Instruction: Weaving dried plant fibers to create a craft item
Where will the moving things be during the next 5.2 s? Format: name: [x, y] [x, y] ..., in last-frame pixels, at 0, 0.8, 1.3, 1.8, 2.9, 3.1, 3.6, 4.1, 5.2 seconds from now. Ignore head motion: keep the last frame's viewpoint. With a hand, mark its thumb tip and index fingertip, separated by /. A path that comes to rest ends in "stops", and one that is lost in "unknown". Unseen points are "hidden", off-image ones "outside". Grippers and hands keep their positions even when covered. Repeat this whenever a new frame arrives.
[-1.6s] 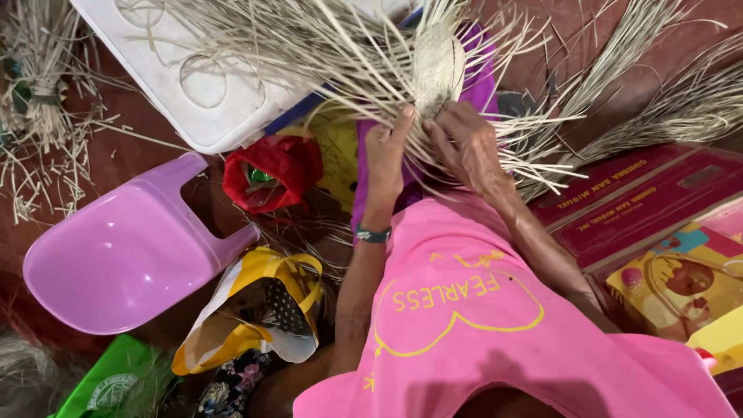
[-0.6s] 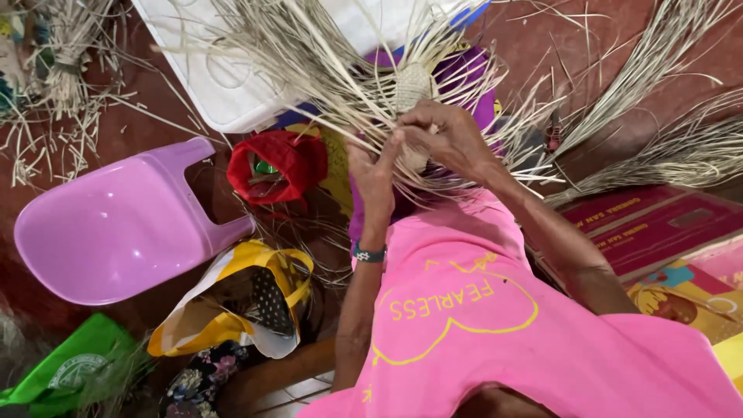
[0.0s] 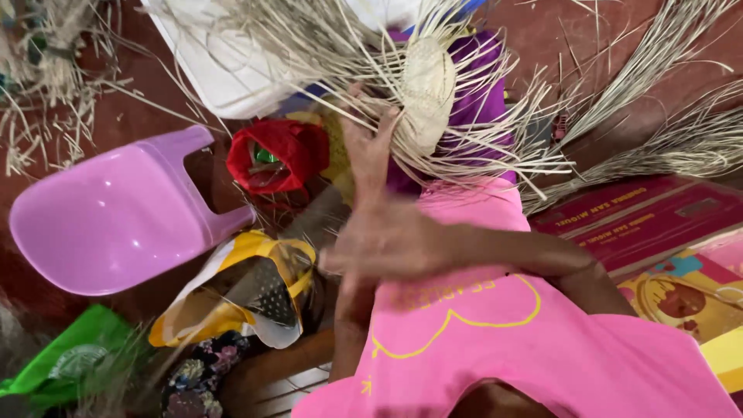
woven straw craft piece with long loose fibers: [425, 95] [413, 97] [409, 92] [412, 104] [401, 103] [402, 102] [400, 100] [404, 96] [407, 93]
left hand: [395, 111]/[365, 91] [376, 141]/[380, 147] [387, 142]/[392, 142] [383, 143]/[384, 152] [389, 139]/[399, 141] [392, 136]/[393, 132] [390, 136]/[403, 141] [390, 133]/[398, 132] [380, 144]/[384, 153]
right hand: [355, 238]/[345, 231] [436, 124]/[447, 107] [410, 147]/[392, 141] [505, 96]/[488, 49] [402, 126]/[394, 118] [397, 134]/[385, 121] [417, 139]/[405, 123] [400, 130]/[395, 124] [404, 121]/[403, 120]

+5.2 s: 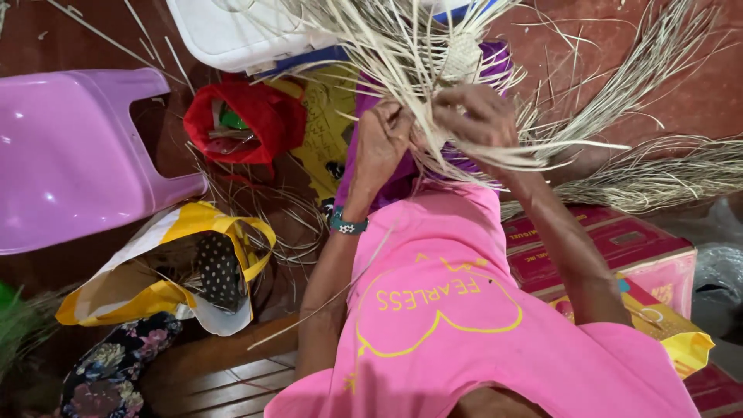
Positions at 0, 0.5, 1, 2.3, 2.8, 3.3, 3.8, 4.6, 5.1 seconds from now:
woven straw craft piece with long loose fibers: [453, 77] [455, 70] [454, 73] [468, 72] [469, 80] [468, 70] [462, 68] [469, 78] [465, 67]
left hand: [410, 126]/[412, 136] [420, 111]/[425, 119] [417, 105]/[423, 105] [437, 107]/[431, 79] outside outside/[343, 13] [435, 103]/[416, 102] [446, 115]/[438, 118] [440, 108]/[431, 97]
right hand: [436, 107]/[436, 105] [433, 101]/[435, 94] [445, 119]/[438, 103] [434, 122]/[437, 112] [506, 129]/[510, 107] [622, 150]/[649, 138] [444, 122]/[454, 131] [443, 143]/[454, 141] [455, 112]/[447, 87]

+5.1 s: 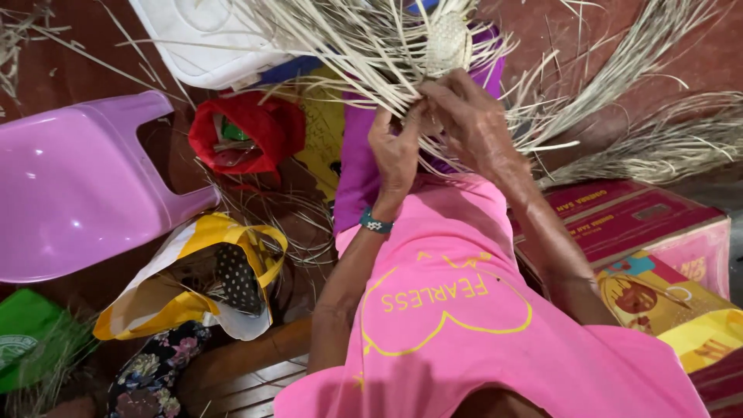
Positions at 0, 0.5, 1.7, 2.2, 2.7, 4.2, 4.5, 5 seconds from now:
woven straw craft piece with long loose fibers: [442, 60] [448, 69] [442, 77] [440, 75] [438, 85] [435, 74] [436, 70] [440, 76]
left hand: [422, 106]/[411, 95] [388, 109]/[396, 97] [406, 123]/[412, 125] [407, 123]/[411, 129] [407, 129]/[411, 134] [401, 129]/[408, 126] [404, 135]/[411, 130] [408, 135]/[414, 131]
right hand: [438, 108]/[424, 84] [321, 222]/[317, 208] [466, 96]/[475, 100] [442, 96]/[455, 87] [437, 101]/[430, 86] [416, 122]/[401, 116] [417, 120]/[404, 114] [425, 123]/[405, 118]

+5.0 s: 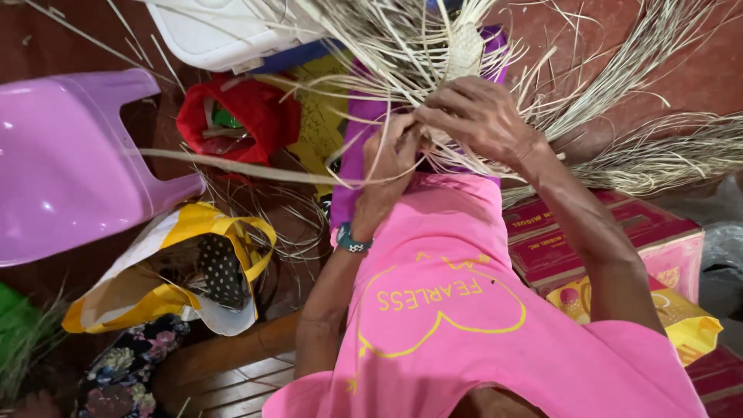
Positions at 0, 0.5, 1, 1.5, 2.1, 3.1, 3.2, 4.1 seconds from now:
woven straw craft piece with long loose fibers: [457, 70] [455, 74] [453, 74] [451, 73] [448, 66] [454, 55] [454, 54] [458, 69]
left hand: [421, 129]/[425, 125] [417, 121]/[423, 124] [410, 121]/[415, 117] [421, 127]/[419, 112] [421, 124]/[421, 106] [431, 131]/[430, 94] [420, 132]/[428, 97] [430, 110]/[408, 75]
right hand: [436, 118]/[419, 111] [435, 120]/[422, 120] [438, 132]/[431, 124] [434, 117]/[444, 122] [420, 95]/[418, 85] [427, 83]/[436, 85] [419, 87]/[423, 81] [408, 167]/[413, 122]

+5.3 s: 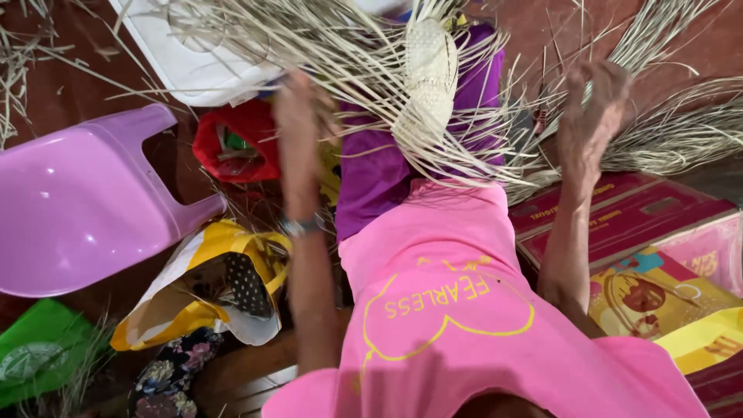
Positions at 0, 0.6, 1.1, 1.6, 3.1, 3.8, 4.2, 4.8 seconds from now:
woven straw craft piece with long loose fibers: [427, 81] [431, 72] [410, 90] [391, 96] [393, 101] [384, 107] stops
left hand: [291, 79]/[315, 85] [409, 114]/[407, 141] [402, 120]/[390, 120] [370, 137]/[362, 136] [333, 170]/[323, 164] [351, 159]/[356, 153] [361, 162]/[365, 156] [361, 169]/[366, 158]
right hand: [575, 73]/[576, 74] [416, 131]/[427, 140] [411, 146]/[418, 157] [378, 146]/[367, 133] [418, 122]/[425, 123] [400, 162]/[411, 133] [372, 174]/[359, 168] [373, 152]/[364, 145]

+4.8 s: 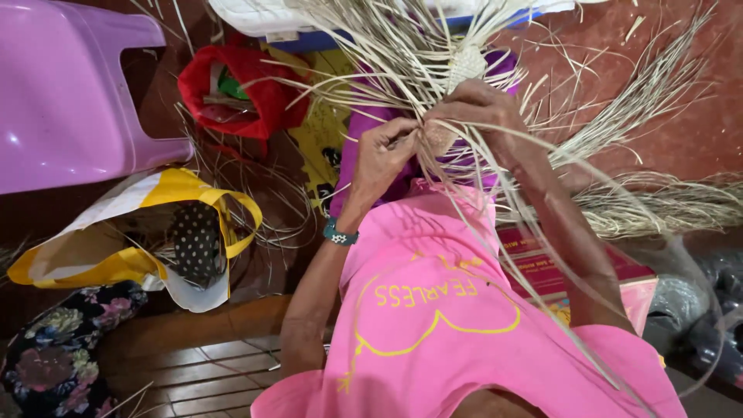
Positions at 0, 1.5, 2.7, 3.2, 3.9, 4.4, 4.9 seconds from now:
left hand: [418, 137]/[428, 128] [411, 145]/[423, 133] [433, 154]/[431, 130] [432, 132]/[434, 133] [431, 134]/[435, 124] [438, 130]/[437, 126] [433, 120]/[441, 114]
right hand: [432, 125]/[428, 115] [418, 134]/[415, 120] [435, 122]/[432, 114] [441, 123]/[449, 131] [443, 114]/[438, 108] [443, 115]/[441, 118] [449, 113]/[452, 111]

